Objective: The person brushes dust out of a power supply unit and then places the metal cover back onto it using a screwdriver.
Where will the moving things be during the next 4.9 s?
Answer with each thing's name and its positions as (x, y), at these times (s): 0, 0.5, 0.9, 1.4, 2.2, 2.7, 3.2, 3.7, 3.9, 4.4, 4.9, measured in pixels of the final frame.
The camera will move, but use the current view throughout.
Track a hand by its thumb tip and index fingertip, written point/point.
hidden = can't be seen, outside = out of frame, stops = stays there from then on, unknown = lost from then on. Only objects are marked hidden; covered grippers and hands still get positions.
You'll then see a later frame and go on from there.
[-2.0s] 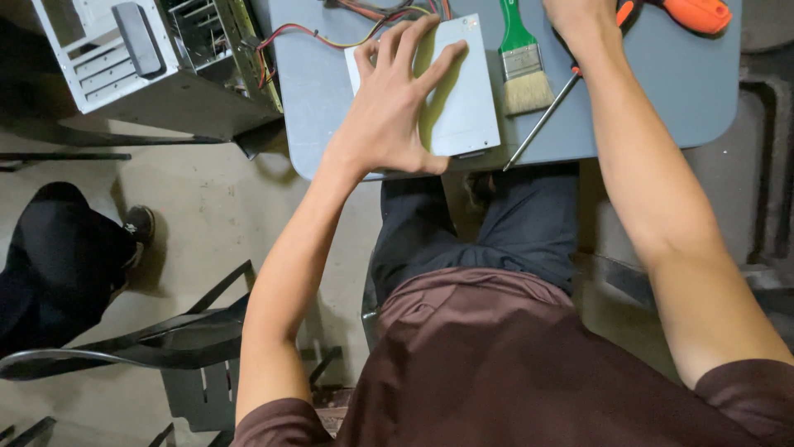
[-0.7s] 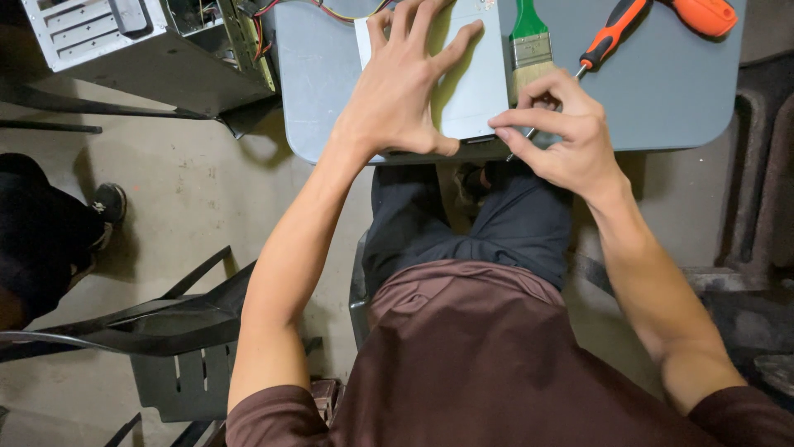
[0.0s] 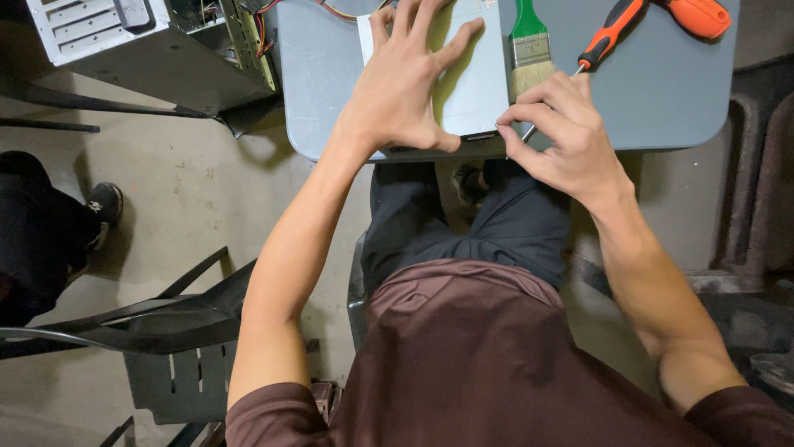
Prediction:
orange and black long screwdriver: (586, 62) (586, 62) (586, 62) (587, 62) (618, 59) (592, 62) (594, 74) (601, 70) (623, 57) (673, 45) (668, 49)
left hand: (456, 142)/(476, 25) (457, 143)/(476, 25) (454, 145)/(477, 25) (454, 145)/(479, 21) (450, 143)/(472, 24) (451, 142)/(472, 25) (450, 144)/(470, 27) (451, 145)/(471, 26) (451, 146)/(472, 25) (496, 142)/(490, 98) (488, 119)/(485, 121)
right hand: (501, 117)/(505, 122) (499, 123)/(504, 122) (544, 104)/(549, 89) (557, 97)/(562, 113) (554, 79)/(572, 75) (533, 87)/(544, 84) (535, 86)/(545, 86) (535, 85)/(548, 87) (541, 80)/(561, 77) (566, 62)/(600, 68) (564, 66)/(598, 72)

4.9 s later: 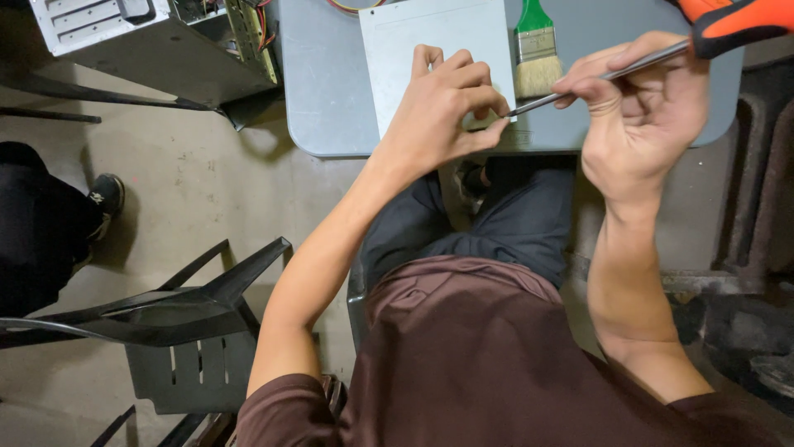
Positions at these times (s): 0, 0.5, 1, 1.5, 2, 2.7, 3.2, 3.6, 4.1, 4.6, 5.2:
orange and black long screwdriver: (695, 43) (656, 51) (632, 59) (632, 60) (640, 57) (630, 57) (628, 59) (623, 66) (587, 73) (606, 67) (595, 72)
left hand: (502, 114)/(498, 116) (501, 117)/(496, 117) (499, 123)/(499, 109) (492, 131)/(513, 53) (496, 131)/(511, 56) (497, 126)/(523, 78) (493, 132)/(505, 114) (505, 119)/(500, 116) (502, 122)/(508, 100) (504, 117)/(499, 111) (508, 113)/(501, 111)
right hand: (584, 60)/(621, 66) (566, 69)/(593, 70) (557, 77)/(576, 79) (555, 74)/(573, 75) (560, 72)/(581, 71) (554, 73)/(575, 73) (552, 76)/(573, 77) (549, 78)/(573, 81) (505, 87)/(551, 79) (532, 76)/(550, 83) (532, 77)/(548, 84)

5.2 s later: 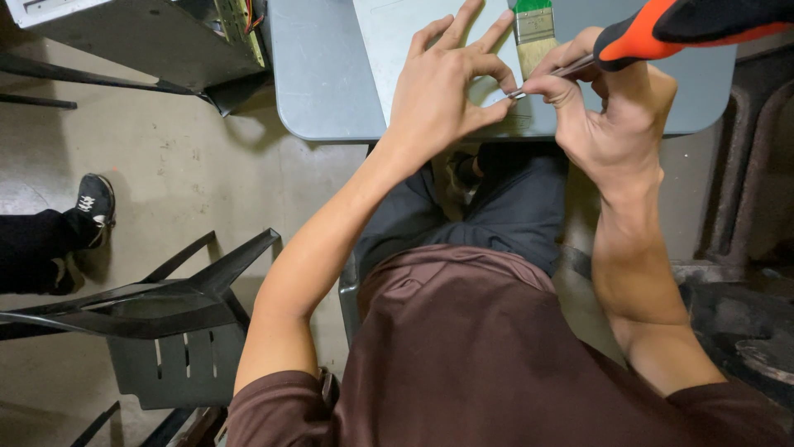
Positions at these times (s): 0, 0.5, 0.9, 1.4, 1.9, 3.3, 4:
orange and black long screwdriver: (605, 52) (592, 59) (609, 43) (635, 14) (616, 7) (605, 46) (611, 16)
left hand: (509, 99)/(503, 96) (510, 96)/(506, 89) (512, 95)/(509, 87) (514, 95)/(507, 91) (523, 93)/(509, 89) (524, 94)/(540, 71) (523, 90)/(531, 75)
right hand: (539, 58)/(555, 66) (525, 63)/(544, 75) (530, 56)/(572, 47) (555, 42)/(579, 39) (551, 42)/(558, 31) (520, 68)/(570, 49) (567, 19)/(579, 37)

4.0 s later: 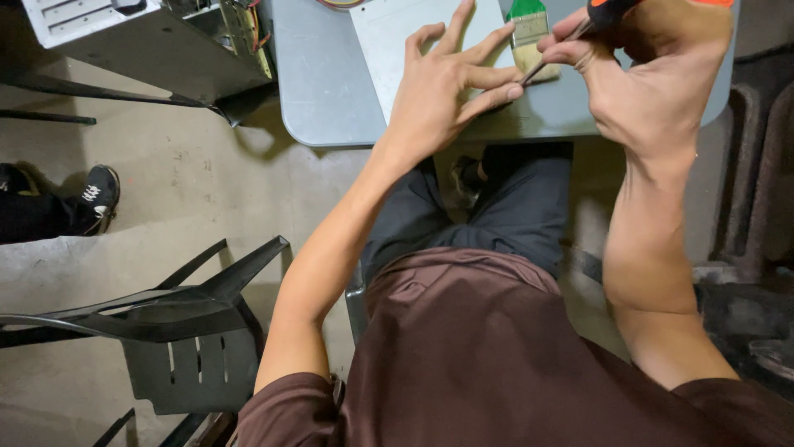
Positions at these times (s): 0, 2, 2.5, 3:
orange and black long screwdriver: (598, 17) hidden hidden (700, 182)
grey metal power supply unit: (437, 46) hidden (421, 10) (426, 48)

